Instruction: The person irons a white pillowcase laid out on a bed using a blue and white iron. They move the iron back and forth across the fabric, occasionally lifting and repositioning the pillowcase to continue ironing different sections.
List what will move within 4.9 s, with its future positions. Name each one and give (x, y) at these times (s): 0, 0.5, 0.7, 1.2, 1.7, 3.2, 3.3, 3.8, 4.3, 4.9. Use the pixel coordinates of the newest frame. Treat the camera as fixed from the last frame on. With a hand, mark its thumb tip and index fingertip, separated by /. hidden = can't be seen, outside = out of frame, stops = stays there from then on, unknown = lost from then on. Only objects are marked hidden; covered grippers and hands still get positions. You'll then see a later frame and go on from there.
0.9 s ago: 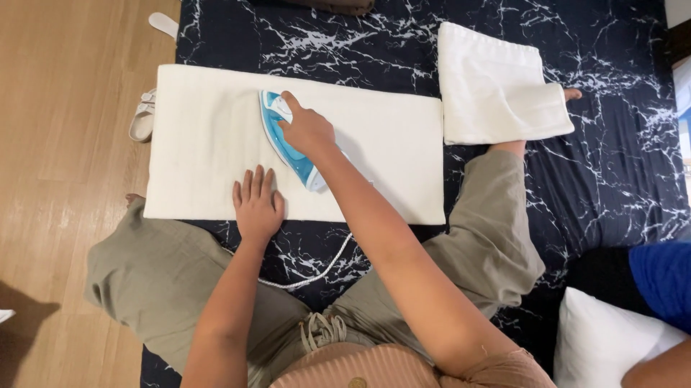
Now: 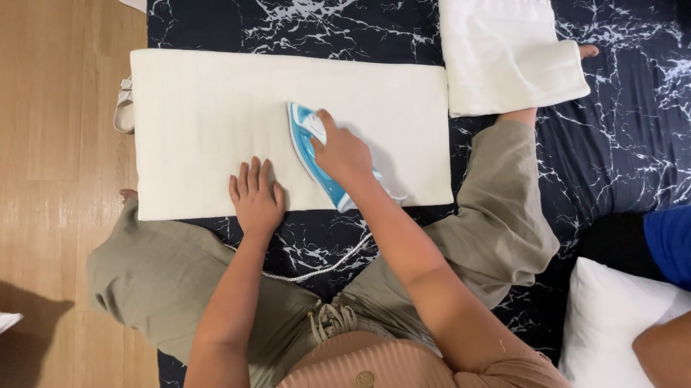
blue and white iron: (322, 155) (307, 134) (328, 177) (326, 178) (295, 127) (326, 189) (341, 203) (323, 164) (307, 141) (319, 171)
right hand: (311, 140)/(319, 113) (297, 114)/(302, 82) (315, 163)/(323, 131) (311, 163)/(321, 134) (280, 108)/(286, 78) (311, 178)/(321, 145) (328, 191)/(341, 159) (304, 144)/(316, 118) (290, 121)/(299, 93) (306, 156)/(307, 125)

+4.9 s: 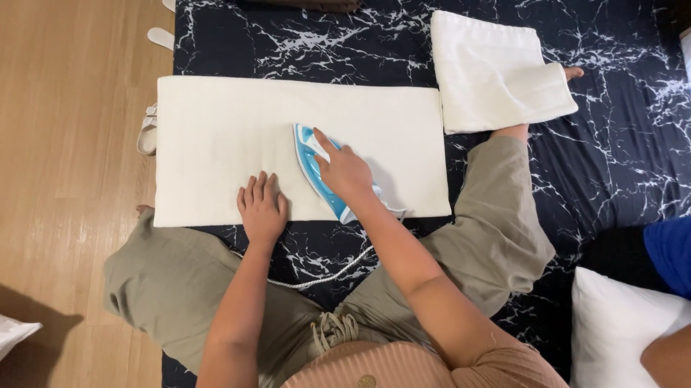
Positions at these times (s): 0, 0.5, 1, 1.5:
blue and white iron: (327, 172) (306, 121) (348, 187) (345, 170)
right hand: (315, 158)/(316, 131) (291, 96)/(291, 73) (340, 171)/(342, 147) (333, 152)/(338, 131)

